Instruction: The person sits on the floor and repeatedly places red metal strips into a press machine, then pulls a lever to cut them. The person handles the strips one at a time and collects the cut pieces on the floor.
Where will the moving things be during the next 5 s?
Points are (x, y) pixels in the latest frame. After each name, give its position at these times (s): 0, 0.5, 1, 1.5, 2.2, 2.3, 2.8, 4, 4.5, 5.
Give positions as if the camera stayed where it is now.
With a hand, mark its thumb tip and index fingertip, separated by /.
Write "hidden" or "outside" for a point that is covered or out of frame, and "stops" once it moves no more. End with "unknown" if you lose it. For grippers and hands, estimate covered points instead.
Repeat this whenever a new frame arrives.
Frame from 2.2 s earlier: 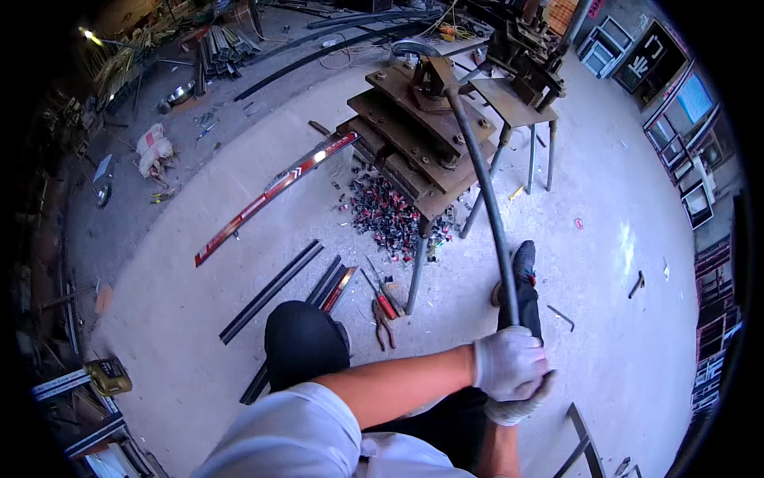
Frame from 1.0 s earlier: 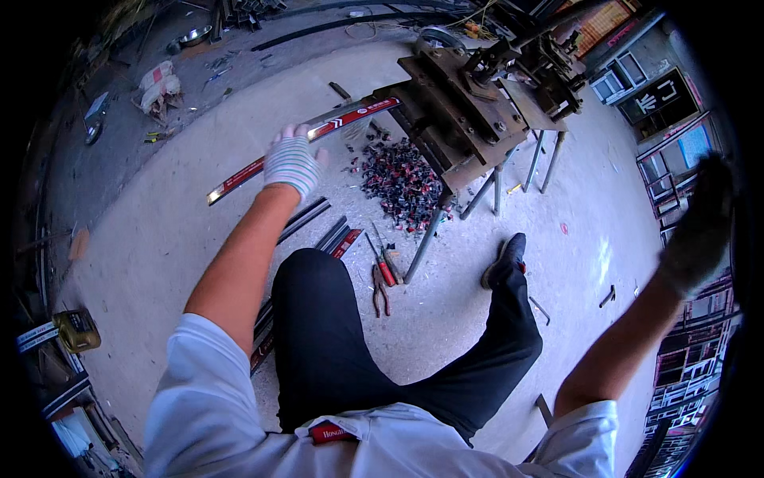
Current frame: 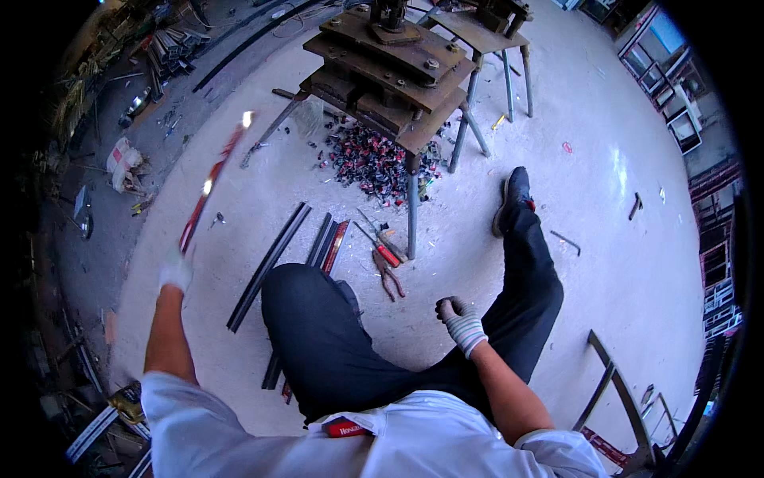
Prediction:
red-labelled metal strip: (203, 197) (145, 274) (220, 231) (251, 208) (264, 171) (270, 167) (269, 164) (257, 161) (262, 161) (266, 163)
left hand: (192, 240)/(181, 242) (130, 269)/(149, 252) (200, 218)/(228, 206) (229, 235)/(218, 228) (225, 226)/(217, 233) (227, 220)/(220, 228) (224, 215)/(217, 228) (204, 210)/(194, 223) (211, 210)/(199, 227) (218, 212)/(210, 229)
right hand: (442, 302)/(437, 306) (362, 265)/(360, 262) (269, 253)/(283, 196) (316, 153)/(315, 169) (312, 108)/(311, 119) (314, 106)/(314, 117) (317, 107)/(315, 119) (320, 100)/(314, 113) (321, 97)/(315, 110) (301, 104)/(302, 115)

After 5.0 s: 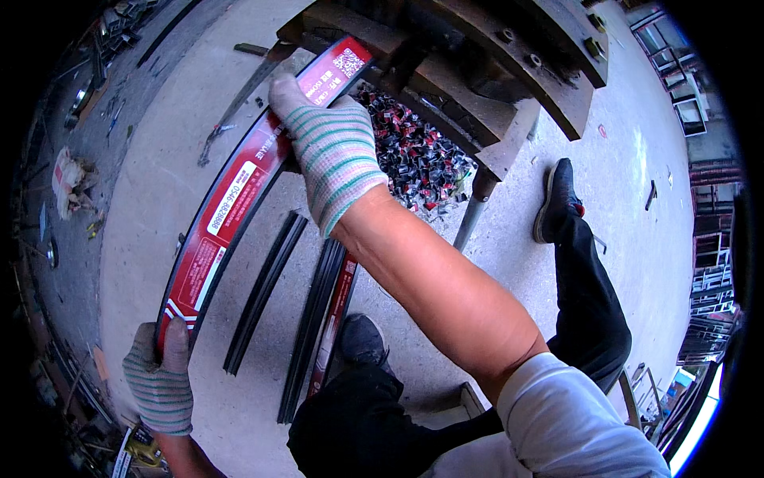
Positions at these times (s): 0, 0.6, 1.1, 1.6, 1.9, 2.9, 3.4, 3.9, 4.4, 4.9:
red-labelled metal strip: (229, 203) (241, 210) (233, 221) (228, 221) (228, 226) (217, 227) (201, 292) stops
long steel press lever: hidden hidden hidden hidden hidden hidden hidden hidden (700, 263) (672, 225)
left hand: (174, 321)/(173, 335) (202, 307)/(202, 321) (201, 291)/(195, 302) (207, 257)/(196, 270) (208, 256)/(193, 263) (208, 241)/(186, 241) unknown
right hand: (280, 79)/(285, 97) (315, 198)/(315, 211) (428, 269)/(419, 275) (470, 283)/(460, 286) (519, 276)/(504, 277) unknown

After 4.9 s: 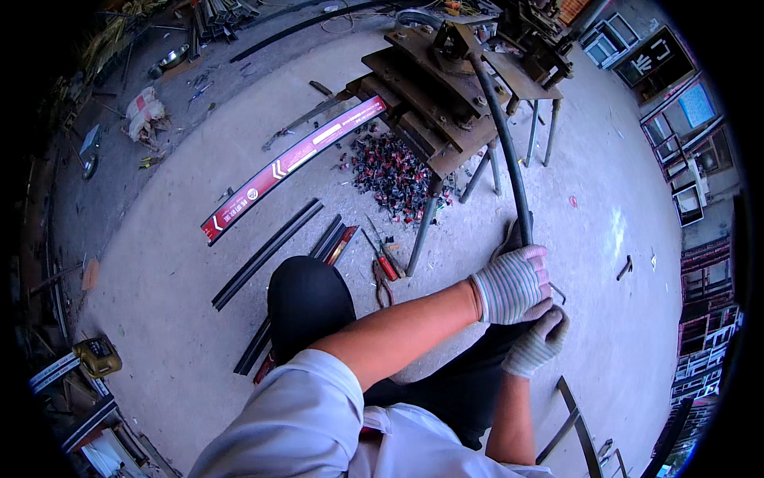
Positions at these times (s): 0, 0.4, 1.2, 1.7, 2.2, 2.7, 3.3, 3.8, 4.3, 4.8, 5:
red-labelled metal strip: (284, 165) (284, 165) (287, 167) (235, 201) (256, 291) (272, 269) (282, 254) stops
red-labelled metal strip: (266, 253) (266, 253) (266, 253) (266, 253) (266, 253) (266, 253) (273, 243) (258, 226) (249, 180) (296, 203) (305, 209)
long steel press lever: (511, 161) (559, 174) (509, 8) hidden hidden hidden hidden hidden hidden hidden hidden
left hand: (547, 305)/(542, 293) (400, 176)/(392, 152) (281, 189)/(268, 164) (227, 230)/(213, 215) (252, 316)/(241, 302) (258, 284)/(249, 276) (260, 273)/(251, 256) (250, 251)/(244, 243) (245, 193)/(238, 186) (257, 234)/(269, 236) (259, 246)/(275, 253)
right hand: (560, 311)/(551, 306) (615, 272)/(603, 271) (515, 240)/(508, 240) (472, 315)/(465, 319) (408, 317)/(406, 322) (411, 332)/(411, 338) (400, 320)/(402, 325) (383, 291)/(385, 294) (324, 249)/(324, 247) (318, 202)/(320, 213) (305, 206)/(317, 221)

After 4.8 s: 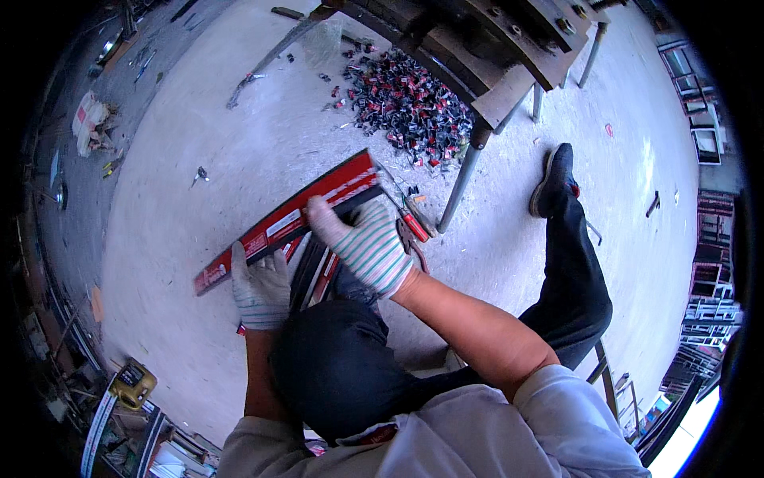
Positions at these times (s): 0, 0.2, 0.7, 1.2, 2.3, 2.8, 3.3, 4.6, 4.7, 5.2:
red-labelled metal strip: (272, 229) (294, 225) (282, 221) (232, 147) (307, 72) (290, 61) (276, 68) (255, 65) stops
left hand: (239, 247)/(255, 236) (247, 253)/(270, 250) (224, 250)/(252, 238) (242, 229)/(228, 220) (295, 223)/(268, 197) (234, 222)/(215, 200) (223, 211)/(205, 192) (198, 179)/(188, 164) (196, 179)/(186, 164) (195, 175)/(188, 156)
right hand: (308, 207)/(315, 212) (289, 221)/(314, 226) (297, 224)/(305, 224) (337, 188)/(341, 184) (311, 49)/(304, 68) (305, 40)/(293, 60) (306, 33)/(295, 46) (307, 11)/(298, 20) (305, 13)/(295, 22) (307, 15)/(295, 27)

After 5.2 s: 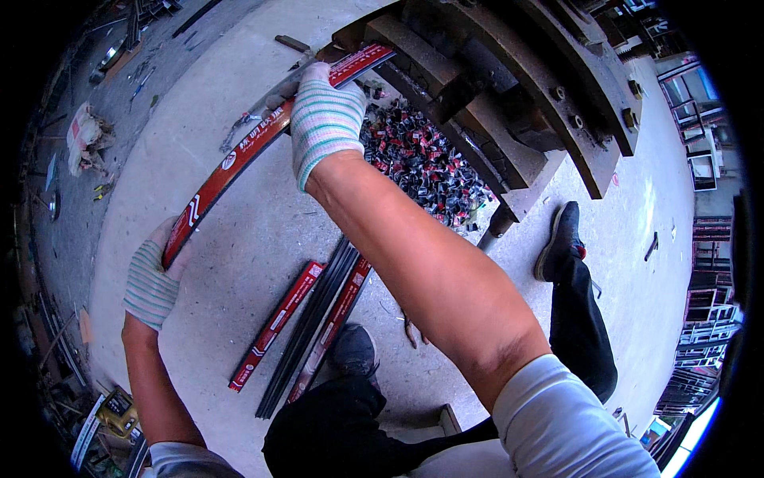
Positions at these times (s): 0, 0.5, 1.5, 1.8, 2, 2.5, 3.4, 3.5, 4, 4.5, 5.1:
red-labelled metal strip: (241, 149) (233, 134) (229, 127) (225, 124) (222, 122) (217, 124) (218, 125) (216, 127) (220, 124) (225, 133) (232, 140)
left hand: (185, 245)/(177, 218) (180, 217)/(173, 192) (169, 200)/(164, 174) (162, 199)/(157, 172) (157, 202)/(152, 174) (150, 206)/(143, 176) (148, 212)/(142, 181) (147, 212)/(142, 182) (149, 215)/(143, 183) (154, 240)/(141, 211) (166, 254)/(150, 227)
right hand: (320, 60)/(305, 73) (316, 53)/(303, 64) (319, 50)/(305, 59) (323, 48)/(305, 58) (321, 49)/(304, 57) (320, 47)/(302, 57) (320, 45)/(299, 57) (314, 47)/(295, 59) (319, 47)/(301, 58) stops

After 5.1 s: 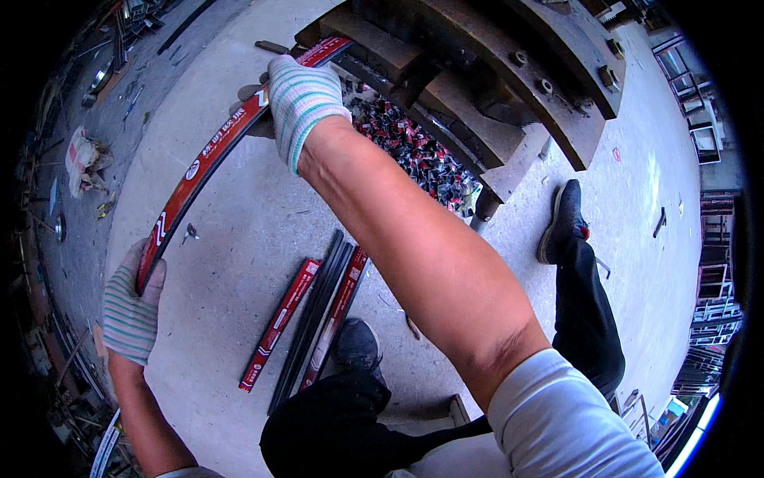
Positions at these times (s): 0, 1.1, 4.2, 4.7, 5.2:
red-labelled metal strip: (209, 153) (228, 167) outside stops
left hand: (160, 265)/(145, 241) (189, 298)/(169, 277) unknown

